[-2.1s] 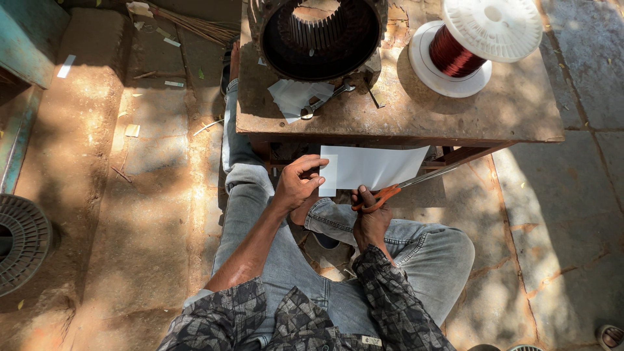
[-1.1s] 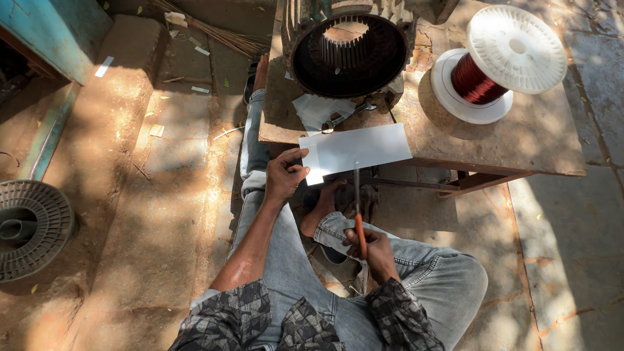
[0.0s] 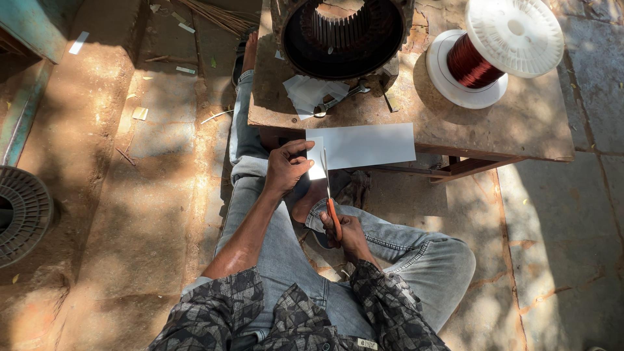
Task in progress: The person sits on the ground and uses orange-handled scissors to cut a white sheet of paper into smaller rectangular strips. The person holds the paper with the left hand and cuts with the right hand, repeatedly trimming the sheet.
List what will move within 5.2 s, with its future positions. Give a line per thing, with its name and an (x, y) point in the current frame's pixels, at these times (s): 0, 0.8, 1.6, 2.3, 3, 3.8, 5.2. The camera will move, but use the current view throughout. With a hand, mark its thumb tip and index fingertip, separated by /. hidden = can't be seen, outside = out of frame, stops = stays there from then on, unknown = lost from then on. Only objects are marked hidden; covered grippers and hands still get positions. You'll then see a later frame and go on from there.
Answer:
orange-handled scissors: (330, 199) (327, 176) (326, 173) (319, 168) (327, 170) (325, 165) (326, 159)
large white paper sheet: (363, 145) (356, 121) (354, 124) (343, 128) (357, 129) (357, 127) (362, 133)
small white paper strip: (316, 160) (311, 138) (312, 141) (295, 144) stops
left hand: (312, 163)/(312, 145) (307, 142)/(304, 122) (308, 147)/(306, 128) (288, 149)/(285, 131) (314, 144)/(309, 126) (314, 143)/(307, 121) (317, 149)/(311, 128)
right hand: (321, 214)/(327, 229) (318, 192)/(328, 208) (317, 189)/(330, 206) (309, 185)/(316, 201) (318, 185)/(329, 203) (316, 181)/(327, 197) (317, 175)/(328, 192)

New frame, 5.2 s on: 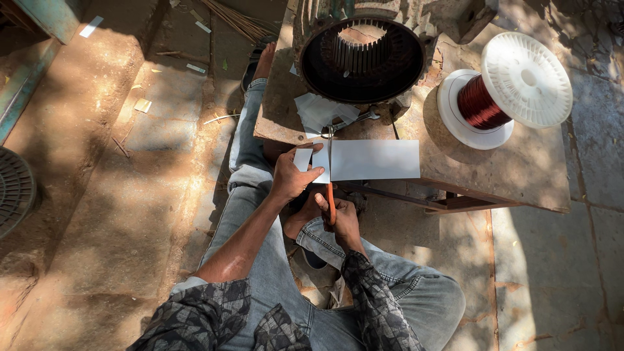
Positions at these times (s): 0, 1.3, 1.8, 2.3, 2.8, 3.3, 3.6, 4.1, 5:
orange-handled scissors: (330, 182) (341, 175) (354, 185) (384, 198) (397, 203) (394, 207) (419, 228) (432, 232) (409, 226)
large white paper sheet: (369, 160) (383, 162) (383, 162) (383, 162) (383, 162) (367, 186) (373, 192) (388, 190) (377, 197)
small white paper strip: (302, 159) (292, 157) (300, 125) (309, 103) (303, 160) (317, 182) (319, 186) (315, 193) (326, 188)
small white paper strip: hidden (314, 156) (316, 135) (329, 124) hidden hidden hidden hidden hidden
left hand: (322, 171)/(319, 148) (315, 165)/(308, 150) (315, 133)/(310, 123) (322, 116)/(308, 127) (322, 157)/(318, 161) (332, 190)/(330, 189) (334, 191)/(331, 192) (329, 178)/(334, 184) (351, 195)/(342, 189)
right hand: (318, 197)/(327, 216) (327, 189)/(326, 200) (337, 200)/(331, 200) (365, 209)/(355, 211) (376, 208)/(366, 212) (372, 210)/(366, 210) (383, 214)/(391, 214) (396, 217)/(404, 217) (373, 222)/(378, 223)

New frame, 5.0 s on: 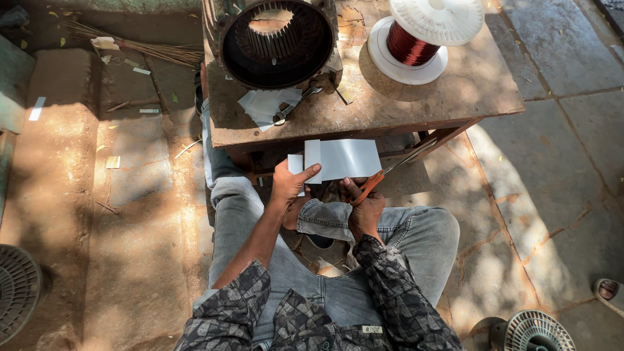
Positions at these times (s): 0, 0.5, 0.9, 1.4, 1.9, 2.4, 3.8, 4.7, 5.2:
large white paper sheet: (346, 159) (334, 170) (337, 176) (332, 182) (327, 186) stops
left hand: (319, 165)/(312, 163) (328, 179)/(304, 161) (344, 196)/(316, 165) (332, 181)/(325, 175) (331, 180)/(325, 176) (332, 179)/(325, 175) (331, 177)/(324, 175) (324, 171)/(320, 173) (323, 171)/(318, 173)

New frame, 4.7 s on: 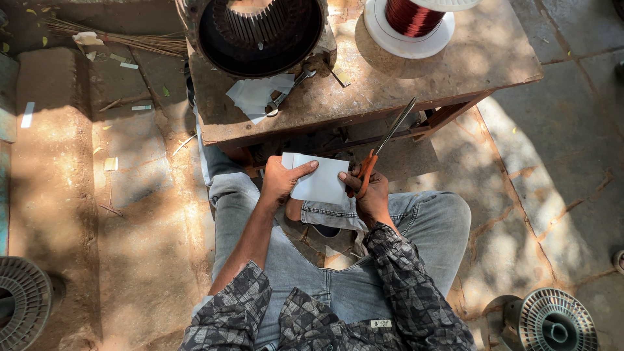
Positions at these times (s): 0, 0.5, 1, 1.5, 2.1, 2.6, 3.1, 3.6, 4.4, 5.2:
orange-handled scissors: (374, 154) (373, 154) (374, 154) (373, 154) (373, 154) (367, 160) (325, 198) (326, 194) (329, 192) (333, 193)
large white paper sheet: (320, 179) (319, 180) (323, 181) (321, 181) (322, 181) (302, 167) (281, 146) (285, 149) (288, 150) (293, 152)
small white paper strip: (288, 161) (286, 161) (298, 162) (294, 161) (294, 161) (270, 152) (244, 135) (248, 137) (251, 136) (259, 139)
left hand: (315, 166)/(311, 168) (314, 165)/(310, 168) (326, 176)/(319, 169) (323, 174)/(317, 170) (322, 174)/(317, 171) (302, 160)/(297, 157) (279, 141)/(273, 137) (284, 142)/(279, 139) (286, 142)/(280, 138) (293, 145)/(286, 143)
right hand: (342, 176)/(352, 175) (342, 175)/(352, 174) (344, 175)/(352, 175) (343, 175)/(352, 175) (344, 175)/(352, 174) (351, 178)/(345, 176) (317, 219)/(317, 223) (317, 214)/(320, 221) (320, 213)/(324, 221) (322, 210)/(327, 222)

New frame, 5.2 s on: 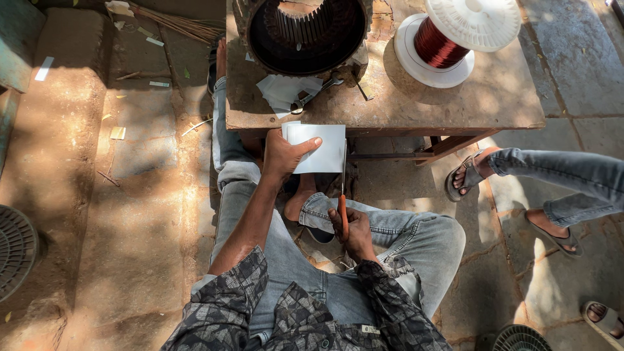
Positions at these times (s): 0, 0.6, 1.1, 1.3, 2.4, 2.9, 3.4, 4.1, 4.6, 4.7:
large white paper sheet: (317, 148) (319, 152) (320, 155) (321, 158) (320, 161) (323, 163) (324, 164) (327, 168) stops
small white paper strip: (287, 129) (288, 132) (289, 135) (290, 137) (290, 140) (292, 141) (293, 142) (297, 146) stops
left hand: (319, 141)/(312, 138) (320, 144)/(314, 143) (321, 148)/(316, 148) (321, 150)/(317, 149) (323, 154)/(317, 152) (324, 156)/(318, 154) (325, 157)/(319, 156) (328, 161)/(322, 162) stops

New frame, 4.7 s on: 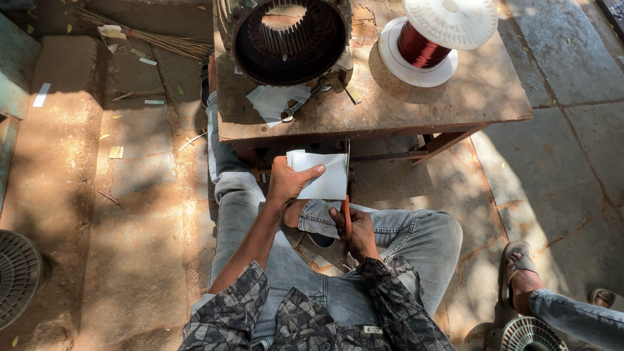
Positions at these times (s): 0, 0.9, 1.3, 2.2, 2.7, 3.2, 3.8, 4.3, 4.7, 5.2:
orange-handled scissors: (347, 195) (352, 193) (344, 196) (351, 194) (352, 194) (354, 194) (385, 185) (407, 183) (426, 187) (426, 184)
large white paper sheet: (321, 175) (326, 181) (317, 174) (326, 182) (328, 183) (330, 187) (327, 178) (329, 167) (347, 162) (343, 163)
small white paper strip: (291, 156) (296, 160) (285, 155) (298, 161) (298, 162) (300, 165) (296, 164) (305, 193) (289, 173) (284, 166)
left hand: (322, 169)/(317, 170) (327, 174)/(321, 174) (319, 167)/(314, 166) (329, 175)/(323, 175) (330, 176)/(325, 175) (332, 180)/(326, 179) (328, 175)/(326, 168) (301, 160)/(316, 164) (300, 158)/(309, 163) (308, 168)/(306, 165)
right hand: (332, 210)/(338, 222) (334, 208)/(336, 215) (328, 214)/(331, 217) (334, 211)/(337, 214) (335, 211)/(336, 214) (336, 211)/(339, 214) (359, 196)/(355, 188) (377, 188)/(379, 187) (395, 186)/(396, 187) (394, 187)/(394, 184)

